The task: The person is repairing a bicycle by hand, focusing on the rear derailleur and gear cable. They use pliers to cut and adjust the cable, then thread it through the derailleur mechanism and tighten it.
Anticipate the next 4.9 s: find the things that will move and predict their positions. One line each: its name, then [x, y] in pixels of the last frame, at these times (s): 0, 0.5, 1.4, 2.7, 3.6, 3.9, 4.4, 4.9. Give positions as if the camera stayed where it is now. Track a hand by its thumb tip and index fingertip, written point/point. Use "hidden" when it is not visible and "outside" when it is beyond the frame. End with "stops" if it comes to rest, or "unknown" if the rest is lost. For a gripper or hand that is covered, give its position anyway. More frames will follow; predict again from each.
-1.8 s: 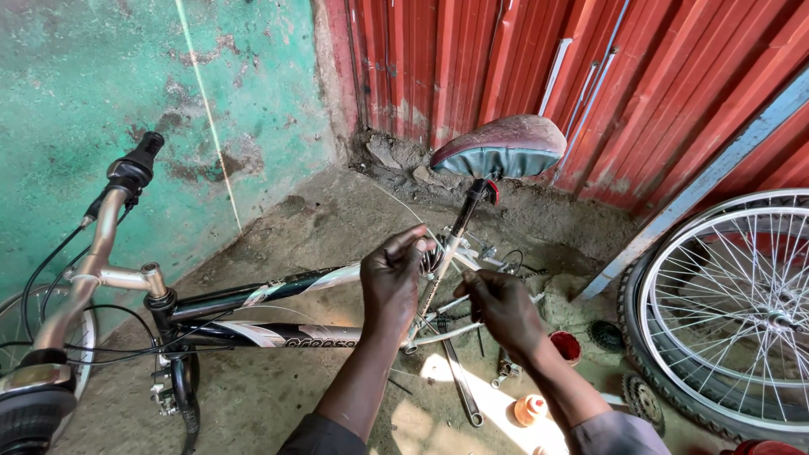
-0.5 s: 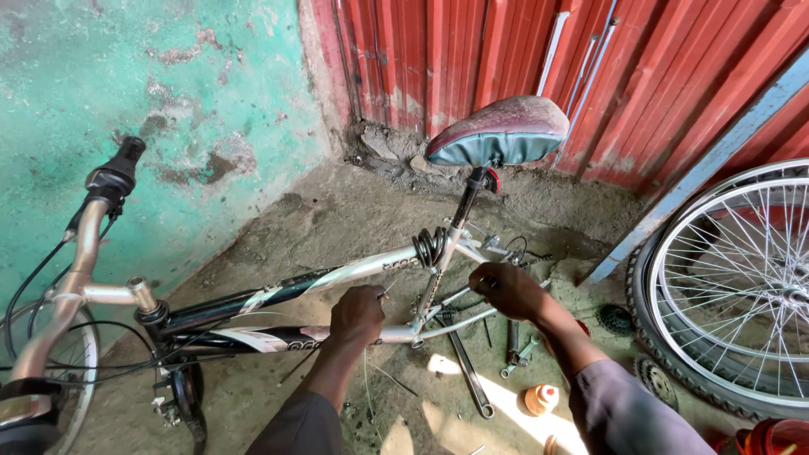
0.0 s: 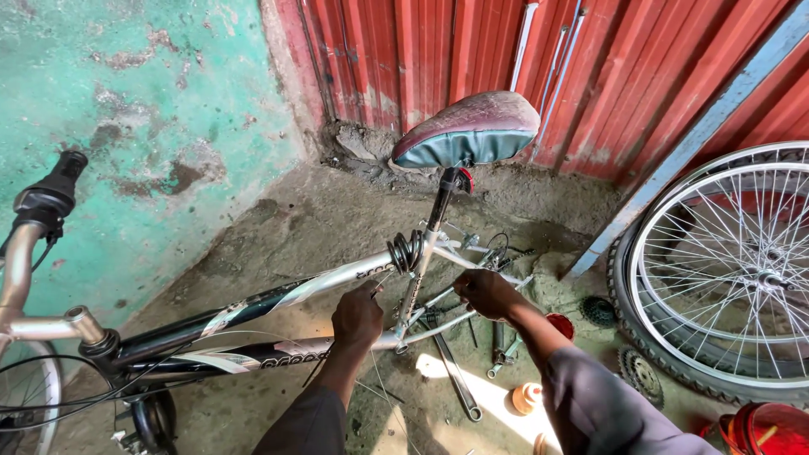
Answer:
black cable housing: [316, 367] [321, 354] [329, 333] [343, 337] [338, 336] [340, 343] [384, 276] [383, 270]
thin silver cable wire: [384, 279] [387, 279] [397, 276] [404, 282] [403, 278] [411, 276] [608, 206] [644, 217]
left hand: [367, 299]/[380, 290] [370, 298]/[388, 292] [380, 292]/[394, 287] [391, 288]/[395, 282] [390, 292]/[397, 281] [395, 292]/[397, 289] [373, 275]/[373, 285] [363, 269]/[381, 254]
right hand: [459, 288]/[455, 288] [438, 269]/[424, 256] [434, 264]/[424, 261] [433, 250]/[435, 261] [432, 248]/[433, 260] [454, 243]/[446, 258] [782, 214]/[768, 235] outside

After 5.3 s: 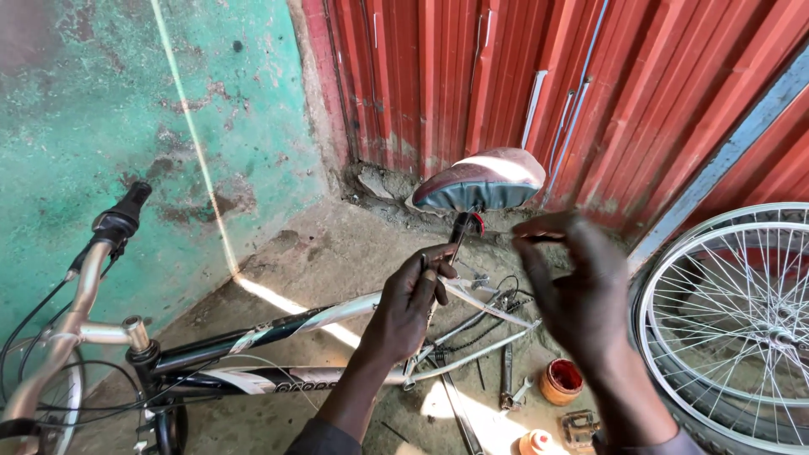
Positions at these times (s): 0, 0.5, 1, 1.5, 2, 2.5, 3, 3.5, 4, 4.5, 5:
black cable housing: [458, 243] [376, 267] [355, 267] [356, 267] [356, 267] [364, 265] [335, 251] [307, 250] [339, 245] [349, 251] [362, 254]
thin silver cable wire: [506, 233] [458, 278] [464, 269] [465, 269] [463, 272] [471, 281] [452, 254] [479, 247] [468, 262] [472, 266] [460, 272]
left hand: [430, 274]/[454, 249] [317, 236]/[328, 210] [280, 252]/[290, 234] [284, 253]/[291, 234] [284, 253]/[293, 235] [291, 244]/[302, 225] [345, 245]/[372, 242] [314, 240]/[341, 237] [353, 243]/[382, 243] [367, 249]/[393, 247] [385, 254]/[410, 253]
right hand: [515, 243]/[521, 232] [472, 281]/[466, 286] [482, 280]/[472, 274] [481, 278]/[472, 267] [481, 280]/[473, 267] [474, 282]/[463, 272] [485, 271]/[483, 237] [533, 275]/[524, 259] [497, 268]/[484, 261] [507, 281]/[491, 276] [468, 285]/[463, 262]

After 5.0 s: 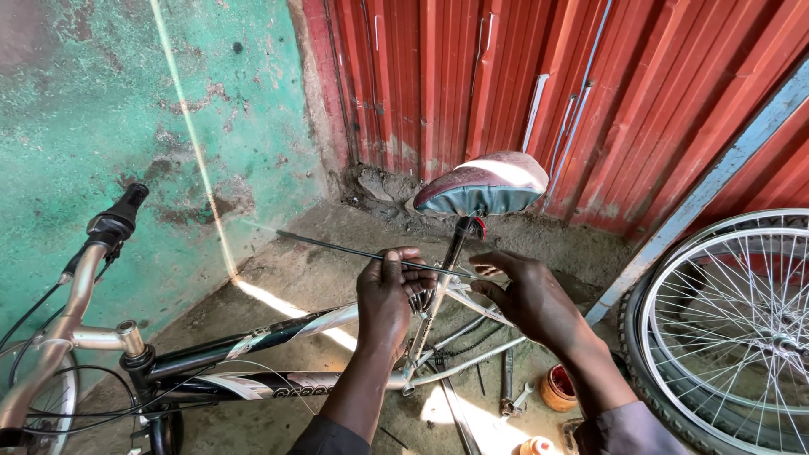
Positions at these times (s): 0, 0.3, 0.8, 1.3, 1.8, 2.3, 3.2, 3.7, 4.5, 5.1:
black cable housing: [364, 254] [424, 251] [467, 255] [480, 260] [491, 265] [501, 269] [543, 277] [526, 290] [496, 294] [509, 285]
thin silver cable wire: [465, 273] [388, 215] [451, 241] [454, 263] [447, 271] [381, 209] [375, 234] [636, 150] [565, 287] [582, 274]
left hand: [388, 254]/[413, 253] [477, 299]/[487, 308] [433, 261]/[438, 240] [448, 262]/[448, 265] [441, 271]/[439, 272] [262, 195]/[256, 197] [101, 238]/[100, 249] [373, 261]/[371, 272] [521, 285]/[532, 286] [486, 288]/[496, 283]
right hand: [474, 287]/[469, 263] [449, 277]/[449, 239] [466, 263]/[460, 264] [464, 279]/[461, 287] [465, 285]/[456, 289] [510, 250]/[501, 252] [608, 257]/[595, 260] [584, 276]/[578, 282] [600, 262]/[587, 264] [630, 260]/[616, 255]

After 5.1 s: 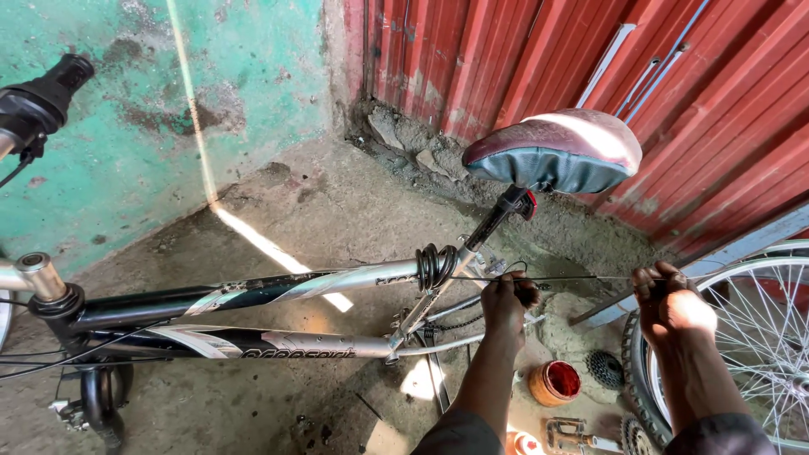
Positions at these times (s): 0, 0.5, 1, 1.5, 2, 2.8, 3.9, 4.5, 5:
black cable housing: [537, 279] [535, 268] [532, 259] [512, 263] [504, 262] [503, 257] [505, 257] [504, 258] [512, 264]
thin silver cable wire: [616, 278] [616, 261] [619, 251] [605, 258] [603, 257] [604, 253] [604, 256] [606, 259] [608, 262]
left hand: [508, 278]/[521, 275] [490, 273]/[505, 266] [474, 265]/[491, 264] [454, 275]/[470, 274] [410, 282]/[424, 286] [424, 280]/[424, 282] [425, 280]/[424, 283] [409, 287]/[403, 287] [398, 284]/[391, 286]
right hand: [678, 274]/[663, 265] [681, 263]/[676, 251] [688, 249]/[684, 242] [673, 257]/[666, 248] [671, 258]/[668, 246] [670, 258]/[664, 245] [668, 256]/[667, 250] [674, 259]/[667, 252] [674, 261]/[658, 252]

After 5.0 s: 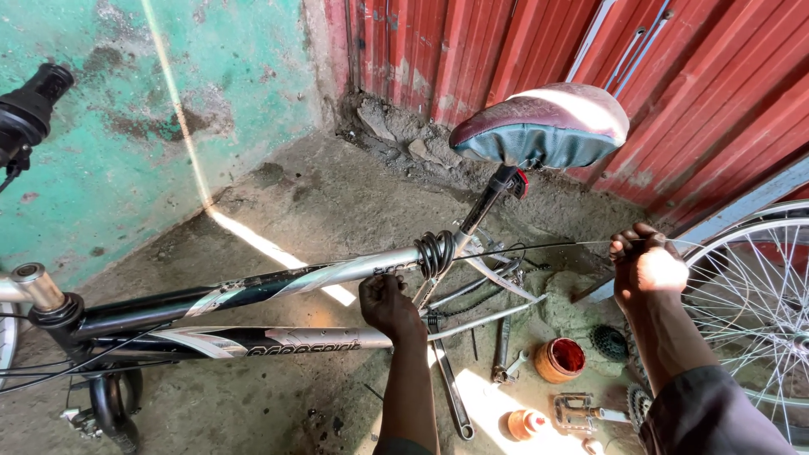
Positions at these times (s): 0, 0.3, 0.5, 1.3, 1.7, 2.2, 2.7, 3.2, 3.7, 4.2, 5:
thin silver cable wire: [597, 241] [592, 243] [585, 243] [597, 245] [602, 238] [614, 252] [703, 245] [568, 274] [575, 279] stops
left hand: [391, 277]/[384, 280] [390, 290]/[394, 282] [464, 286]/[471, 284] [455, 259]/[465, 257] [455, 258]/[473, 258] [483, 311]/[483, 312] [469, 310]/[462, 315] [479, 383]/[461, 365] [468, 340]/[452, 329] [454, 352]/[443, 352] [414, 327]/[407, 323]
right hand: [661, 235]/[645, 228] [649, 237]/[639, 231] [647, 234]/[633, 229] [682, 238]/[663, 230] [688, 230]/[673, 225] [634, 243]/[623, 242] [623, 240]/[600, 238] [565, 264]/[564, 261] [518, 284]/[519, 284] [508, 313]/[513, 322] [441, 417]/[442, 417]

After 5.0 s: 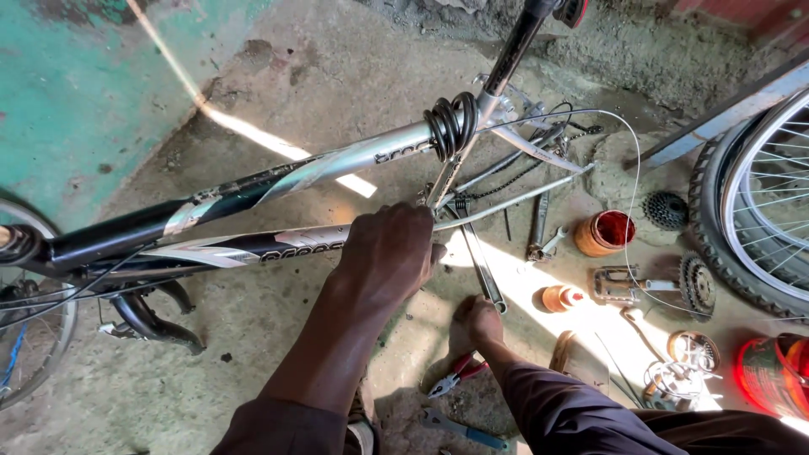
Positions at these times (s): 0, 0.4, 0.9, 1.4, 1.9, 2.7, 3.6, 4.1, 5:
thin silver cable wire: [636, 145] [636, 145] [636, 145] [636, 145] [636, 145] [636, 145] [636, 145] [636, 145] [597, 155]
left hand: [428, 238]/[419, 233] [436, 237]/[425, 220] [446, 192]/[455, 173] [463, 175]/[458, 178] [458, 181]/[452, 177] [451, 166]/[442, 154] [378, 196]/[367, 186] stops
right hand: [474, 306]/[475, 306] [462, 301]/[468, 303] [469, 179]/[472, 172] [501, 152]/[498, 153] [557, 166]/[557, 151] [542, 166]/[535, 153] [530, 155]/[535, 155] [567, 151]/[562, 134] [521, 147]/[510, 153]

